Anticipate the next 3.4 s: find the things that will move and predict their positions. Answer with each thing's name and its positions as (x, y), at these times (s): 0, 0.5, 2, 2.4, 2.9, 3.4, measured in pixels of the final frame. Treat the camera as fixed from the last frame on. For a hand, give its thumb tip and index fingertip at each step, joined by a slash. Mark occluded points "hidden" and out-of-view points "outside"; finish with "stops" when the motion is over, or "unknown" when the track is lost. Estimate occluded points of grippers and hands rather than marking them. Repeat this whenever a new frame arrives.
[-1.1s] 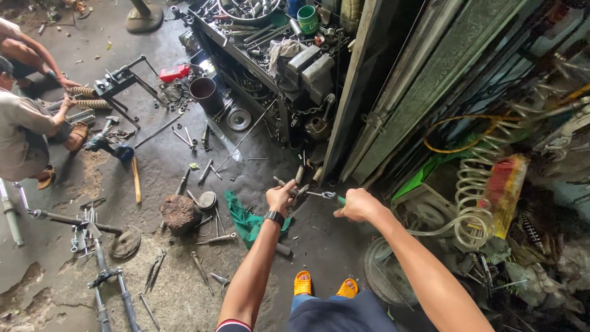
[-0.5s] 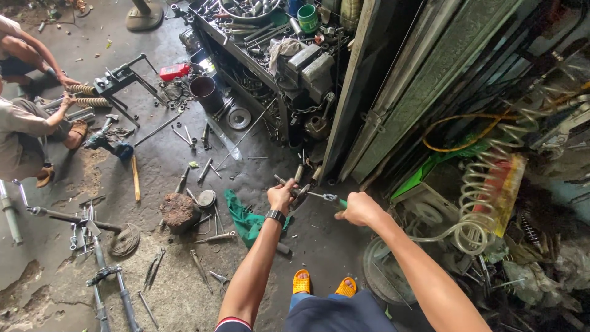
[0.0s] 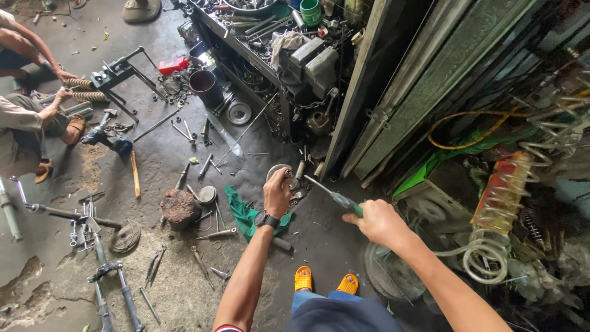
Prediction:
green-handled air blow gun: (341, 200) (329, 194) (326, 178) (330, 183) stops
round metal disc part: (279, 175) (280, 174) (295, 171) (298, 172) (297, 173) (304, 179)
clear coiled air hose: (500, 207) (485, 193) (500, 169) (498, 175) (496, 177) (508, 176)
left hand: (288, 178)/(287, 168) (290, 179)/(291, 169) (300, 175)/(301, 165) (300, 175)/(303, 167) (301, 177)/(302, 167) (308, 182)/(311, 172)
right hand: (344, 219)/(358, 223) (327, 210)/(349, 210) (333, 195)/(347, 192) (334, 201)/(353, 196) (335, 201)/(351, 198) (341, 202)/(355, 198)

